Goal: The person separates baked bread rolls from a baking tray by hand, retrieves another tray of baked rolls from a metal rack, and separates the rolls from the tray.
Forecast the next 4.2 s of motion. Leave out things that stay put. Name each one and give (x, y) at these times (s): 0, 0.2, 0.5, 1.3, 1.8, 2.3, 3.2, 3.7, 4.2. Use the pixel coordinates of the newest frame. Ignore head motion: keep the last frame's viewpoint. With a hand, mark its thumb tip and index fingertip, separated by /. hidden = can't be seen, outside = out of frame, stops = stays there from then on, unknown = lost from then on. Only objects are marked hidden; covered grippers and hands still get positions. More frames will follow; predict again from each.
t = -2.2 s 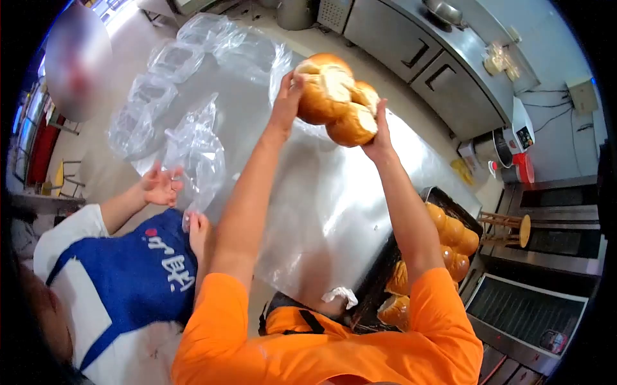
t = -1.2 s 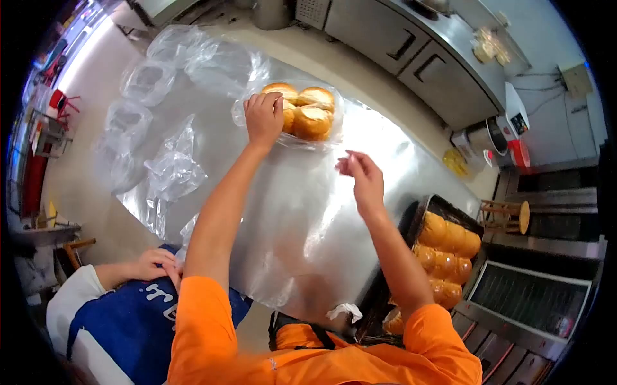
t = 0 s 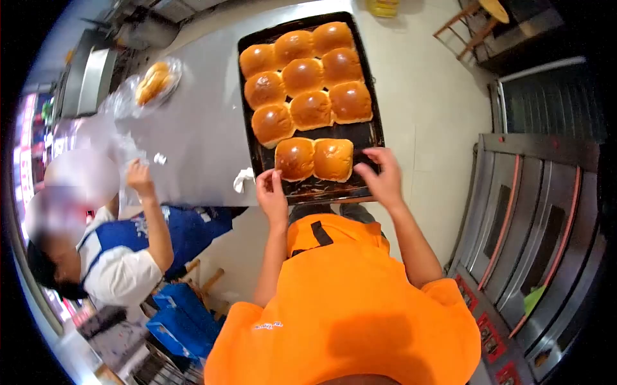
block of four bread rolls: (288, 99) (288, 99) (288, 99) (288, 99) (290, 95) (283, 95) (272, 90) stops
pair of bread rolls: (346, 85) (346, 85) (346, 85) (346, 85) (346, 85) (346, 85) (345, 87) (331, 84) (333, 97)
left hand: (273, 173)/(274, 171) (266, 165)/(269, 164) (256, 151)/(255, 149) (258, 87)/(242, 90) (242, 66)/(246, 71) (249, 71)/(251, 76) (305, 27)/(305, 16) (335, 26)/(331, 20) (304, 49)/(303, 29)
right hand: (359, 166)/(367, 154) (322, 177)/(321, 144) (318, 175)/(302, 139) (347, 140)/(348, 125) (284, 53)/(281, 48) (238, 48)/(248, 40) (338, 41)/(350, 57) (319, 48)/(329, 48) (313, 45)/(304, 61)

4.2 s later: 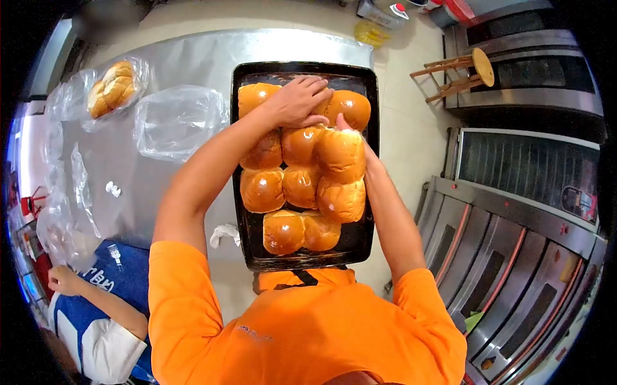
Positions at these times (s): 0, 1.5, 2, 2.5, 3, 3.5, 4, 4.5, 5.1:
block of four bread rolls: (282, 167) (281, 249) (288, 256) (212, 253) (215, 279) (359, 281) (276, 253) (283, 273) (279, 244)
pair of bread rolls: (341, 176) (352, 248) (355, 266) (367, 273) (327, 175) hidden hidden hidden hidden
left hand: (327, 118)/(331, 90) (259, 277)/(278, 244) (256, 281)/(285, 267) (171, 302)/(186, 267) (190, 346)/(190, 298) (258, 368)/(211, 294) (241, 282)/(279, 262) (246, 290)/(291, 289) (255, 257)/(282, 250)
right hand: (339, 117)/(321, 129) (377, 261)/(347, 240) (374, 266)/(336, 262) (390, 262)/(352, 269) (364, 173)/(343, 168) (411, 308)/(379, 246) (407, 282)/(408, 277) (395, 273)/(400, 274) (351, 292)/(368, 279)

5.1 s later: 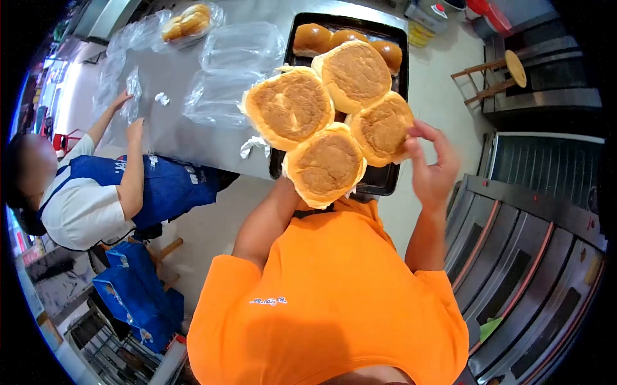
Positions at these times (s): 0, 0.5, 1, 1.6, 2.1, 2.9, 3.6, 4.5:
block of four bread rolls: (335, 119) (379, 110) (370, 141) (276, 96) (213, 103) (220, 101) stops
pair of bread rolls: (348, 157) (348, 157) (348, 157) (348, 157) (348, 157) (337, 152) (314, 137) (252, 170)
left hand: (310, 129)/(336, 129) (340, 127)/(308, 71) (315, 120)/(342, 96) (238, 110)/(264, 91) (214, 109)/(216, 116) (339, 159)/(334, 137) (334, 149)/(314, 96) (206, 163)/(230, 144)
right hand: (403, 141)/(420, 122) (415, 159)/(402, 115) (416, 163)/(388, 122) (321, 63)/(306, 61) (218, 78)/(229, 88) (390, 144)/(389, 141) (392, 156)/(389, 153) (291, 118)/(285, 114)

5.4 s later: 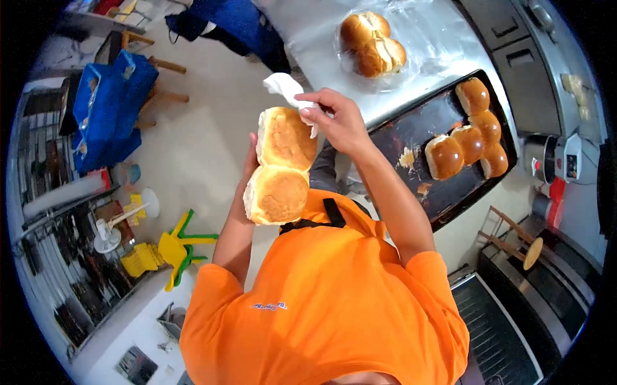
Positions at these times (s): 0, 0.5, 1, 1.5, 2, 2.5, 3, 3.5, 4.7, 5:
pair of bread rolls: (281, 167) (270, 193) (261, 202) (256, 197) (247, 187) (235, 194) (227, 186) (236, 172) (208, 160) (219, 143)
crumpled white tissue: (291, 94) (262, 149) (205, 176) (215, 163) (251, 158) (270, 161) (281, 193) (223, 205) (292, 181) (313, 177)
left hand: (248, 132)/(289, 126) (220, 195)/(248, 179) (187, 208)/(211, 192) (189, 202)/(209, 189) (195, 236)/(196, 177) (171, 204)/(192, 181) (181, 194)/(206, 175) (188, 189)/(212, 166) (164, 167)/(189, 142) (203, 133)/(228, 114)
right hand: (305, 112)/(301, 101) (260, 156)/(263, 148) (201, 192)/(199, 185) (202, 179)/(205, 170) (228, 171)/(231, 164) (254, 170)/(254, 162) (266, 176)/(277, 186) (208, 227)/(203, 219) (279, 182)/(280, 178) (300, 173)/(313, 177)

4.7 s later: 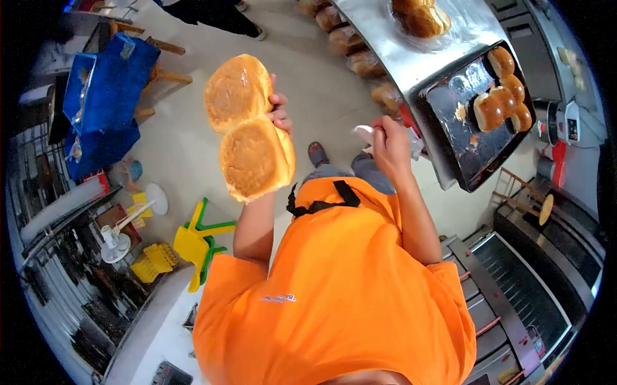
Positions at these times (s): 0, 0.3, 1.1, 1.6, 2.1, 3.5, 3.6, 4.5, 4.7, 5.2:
pair of bread rolls: (247, 127) (287, 91) (430, 11) (429, 4) (434, 19) (507, 62) (533, 62) (447, 4) (452, 1) outside
pair of bread rolls: (495, 108) (495, 108) (501, 103) (515, 137) (525, 143) (517, 96) (514, 120) (460, 2) stops
crumpled white tissue: (365, 135) (382, 131) (412, 69) stops
left hand: (236, 109)/(272, 78) (295, 65)/(330, 46) outside/(451, 7) outside/(450, 9) outside/(454, 22) (483, 10)/(491, 38) (509, 16)/(506, 28) outside outside outside
right hand: (376, 128)/(377, 124) (388, 121)/(397, 126) (491, 97)/(515, 113) (527, 157)/(523, 139) (534, 161)/(530, 135) (503, 80)/(533, 99) (493, 106)/(516, 116) (466, 9)/(480, 23) (470, 11)/(487, 24) (506, 41)/(511, 40)

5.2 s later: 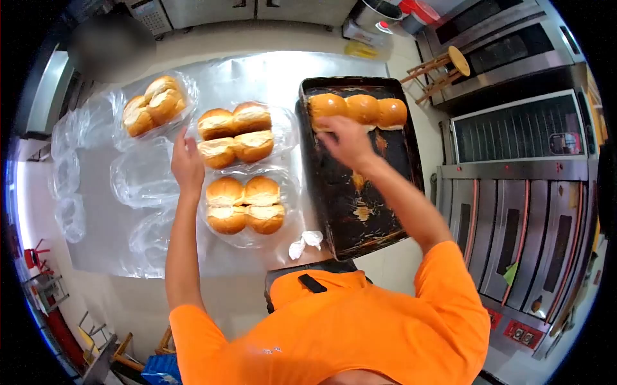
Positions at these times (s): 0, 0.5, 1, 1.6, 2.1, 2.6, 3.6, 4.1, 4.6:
pair of bread rolls: (344, 110) (343, 112) (385, 167) (319, 181) (293, 250) (371, 250) (361, 264) (279, 300) (242, 275)
single bread roll: (391, 114) (393, 114) (432, 188) (443, 224) (461, 205) (433, 198) (436, 196) (262, 222) (256, 265)
left hand: (191, 138)/(185, 129) (361, 197)/(367, 198) (370, 164)/(391, 155) (350, 252)/(337, 183) (330, 289)/(303, 239) (407, 296)/(401, 227) (377, 313)/(402, 252) (281, 337)/(271, 297) (269, 302)/(245, 270)
right hand: (321, 134)/(320, 121) (392, 127)/(384, 97) (434, 207)/(445, 178) (447, 230)/(458, 207) (465, 205)/(447, 188) (451, 193)/(437, 178) (455, 189)/(440, 175) (259, 228)/(259, 190) (296, 308)/(275, 278)

